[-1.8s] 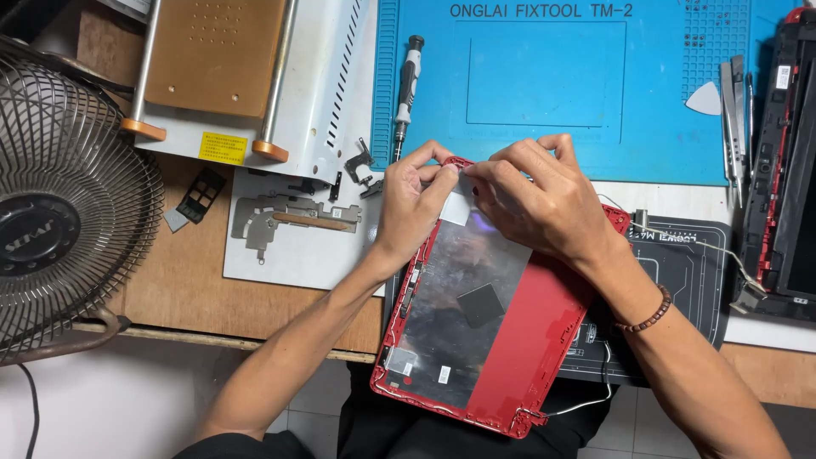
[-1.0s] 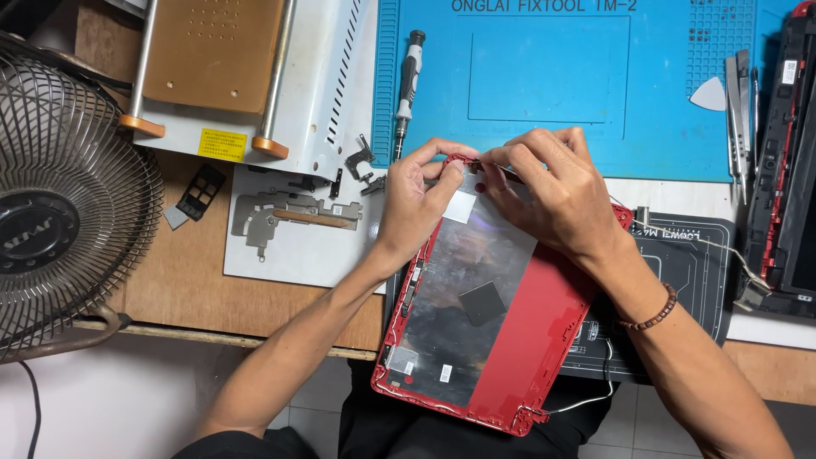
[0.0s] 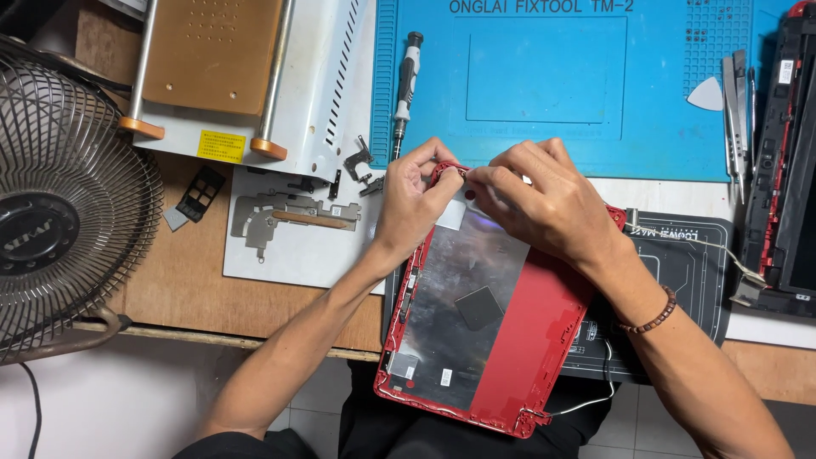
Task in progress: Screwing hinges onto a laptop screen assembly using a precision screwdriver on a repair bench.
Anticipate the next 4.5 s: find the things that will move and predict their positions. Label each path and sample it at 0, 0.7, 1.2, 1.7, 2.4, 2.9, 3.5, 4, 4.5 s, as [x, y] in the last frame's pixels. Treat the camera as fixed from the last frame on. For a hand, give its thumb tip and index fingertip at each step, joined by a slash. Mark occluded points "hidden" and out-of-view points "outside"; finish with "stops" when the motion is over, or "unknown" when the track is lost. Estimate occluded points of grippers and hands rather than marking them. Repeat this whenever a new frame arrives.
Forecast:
red laptop screen back cover: [492, 297] [494, 301] [496, 298] [496, 304] [526, 287] [525, 288] [526, 288] [523, 292] [520, 295]
thin display cable with connector: [622, 214] [621, 215] [607, 209] [611, 208] [639, 218] [634, 212] [638, 209] [640, 212] [635, 207]
left hand: [451, 175]/[459, 176] [461, 176]/[463, 178] [465, 175]/[464, 176] [481, 175]/[488, 178] [484, 148]/[483, 158] [484, 166]/[500, 163] [487, 171]/[498, 162] [484, 173]/[487, 169] [477, 176]/[489, 171]
right hand: [483, 173]/[478, 179] [498, 198]/[485, 198] [503, 190]/[489, 191] [508, 190]/[494, 188] [517, 176]/[503, 169] [527, 181]/[516, 185] [539, 168]/[535, 165] [533, 168]/[531, 167] [526, 172]/[524, 168]

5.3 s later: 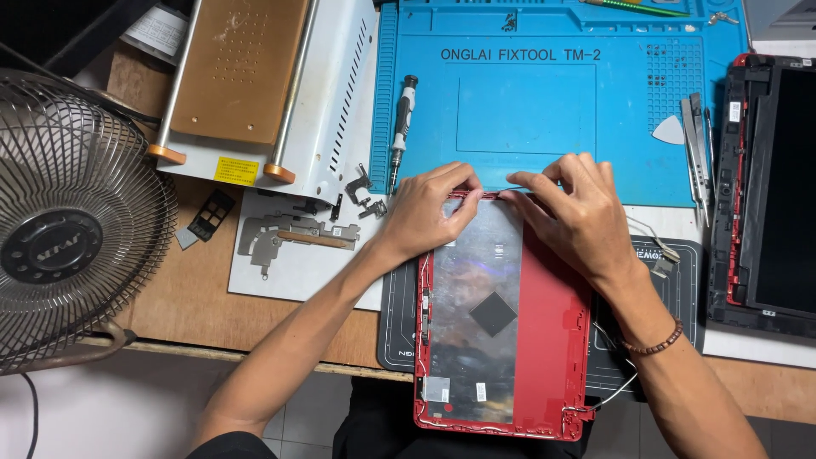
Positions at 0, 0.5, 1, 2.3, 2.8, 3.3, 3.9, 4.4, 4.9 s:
thin display cable with connector: [612, 212] [592, 173] [610, 207] [608, 208] [600, 203] [601, 203] [601, 202] [609, 202] [614, 205]
left hand: [478, 193]/[475, 196] [475, 192]/[470, 200] [476, 191]/[471, 195] [470, 194]/[484, 189] [474, 198]/[480, 190] [470, 198]/[486, 197] [471, 198]/[489, 202] [469, 195]/[487, 196] [464, 196]/[492, 189]
right hand: [516, 188]/[513, 178] [545, 155]/[567, 159] [504, 191]/[509, 168] [512, 192]/[512, 187] [508, 200]/[507, 196] [510, 207]/[511, 200] [509, 209]/[510, 206] [519, 192]/[521, 190] [528, 180]/[524, 175]

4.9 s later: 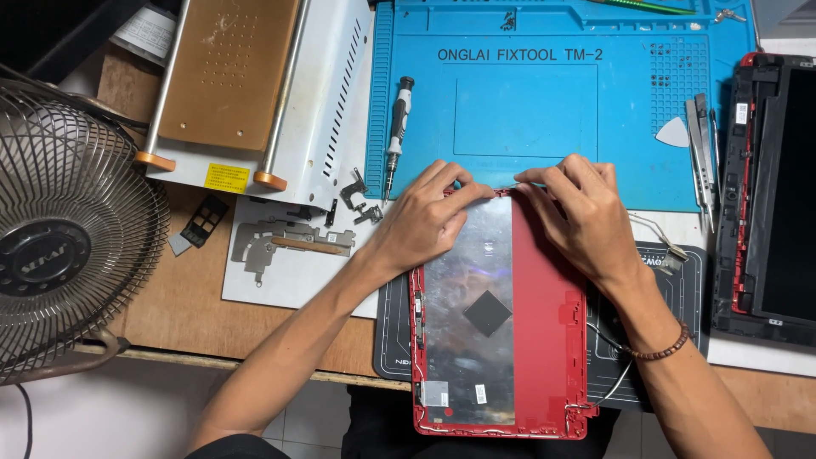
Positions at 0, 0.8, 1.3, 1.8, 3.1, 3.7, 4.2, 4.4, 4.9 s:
thin display cable with connector: [615, 212] [608, 193] [608, 192] [613, 197] [612, 203] [615, 193] [617, 185] [619, 185] [626, 187]
left hand: [460, 202]/[489, 195] [464, 198]/[478, 206] [462, 194]/[490, 202] [462, 196]/[497, 197] [465, 208]/[505, 198] [454, 214]/[510, 203] [449, 218]/[509, 201] [447, 222]/[510, 199] [457, 221]/[515, 199]
right hand: [526, 185]/[522, 180] [528, 200]/[537, 197] [534, 182]/[537, 177] [521, 201]/[530, 199] [529, 201]/[532, 199] [532, 189]/[536, 186] [533, 195]/[541, 193] stops

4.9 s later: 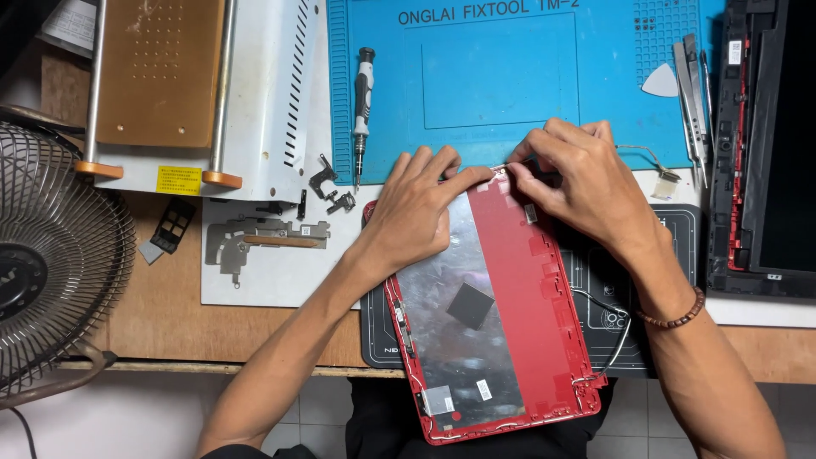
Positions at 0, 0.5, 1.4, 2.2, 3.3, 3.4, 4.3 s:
left hand: [434, 202]/[492, 173] [465, 219]/[496, 173] [479, 207]/[499, 168] [475, 203]/[499, 172] [474, 201]/[499, 168] [466, 195]/[493, 169] [466, 196]/[495, 172]
right hand: [515, 169]/[520, 166] [518, 172]/[522, 167] [519, 176]/[520, 166] [530, 166]/[534, 163] stops

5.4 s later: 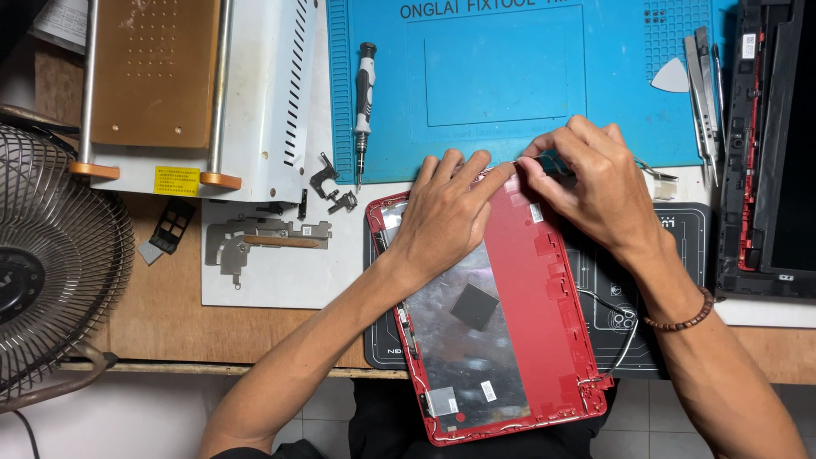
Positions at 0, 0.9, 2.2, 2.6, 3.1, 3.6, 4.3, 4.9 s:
thin display cable with connector: [607, 161] [609, 163] [575, 193] [561, 191] [548, 199] [565, 191] [562, 198] [571, 197]
left hand: [480, 189]/[508, 165] [482, 197]/[510, 172] [483, 191]/[519, 165] [483, 190]/[521, 169] [490, 186]/[524, 166] [482, 192]/[520, 167] [481, 198]/[523, 180] [472, 203]/[518, 189]
right hand: [523, 164]/[531, 158] [527, 163]/[536, 161] [540, 192]/[541, 177] [535, 191]/[540, 181] [526, 198]/[520, 184] [540, 196]/[548, 185] [531, 207]/[533, 193] [541, 199]/[542, 190]

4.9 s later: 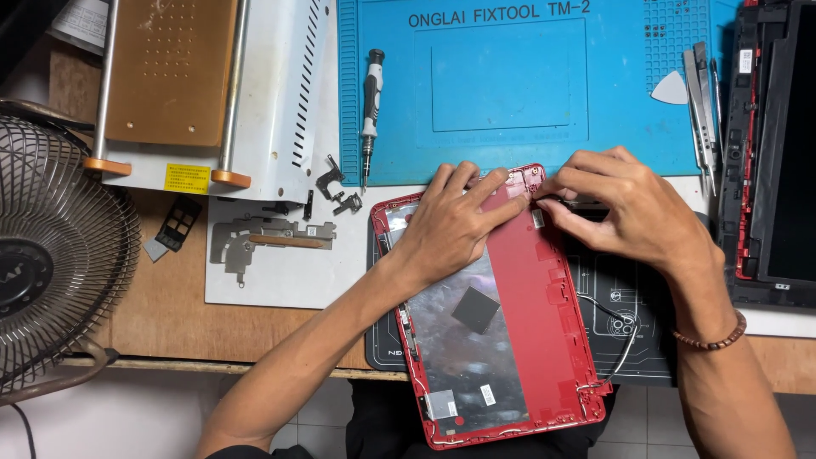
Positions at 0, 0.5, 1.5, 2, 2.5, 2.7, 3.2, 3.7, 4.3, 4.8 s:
thin display cable with connector: [574, 204] [572, 204] [569, 215] [561, 214] [546, 235] [533, 254] [551, 250] stops
left hand: [477, 209]/[522, 195] [486, 204]/[522, 198] [479, 209]/[531, 196] [482, 209]/[531, 196] [483, 209]/[535, 195] [480, 212]/[535, 197] [486, 207]/[531, 198] [489, 208]/[540, 194] stops
right hand: [544, 206]/[545, 197] [544, 205]/[551, 196] [558, 200]/[561, 197] [574, 219]/[565, 188] [546, 269]/[578, 264] [547, 265]/[563, 265] [547, 190]/[557, 195] [550, 206]/[561, 196] [548, 209]/[562, 190] [571, 207]/[565, 195]

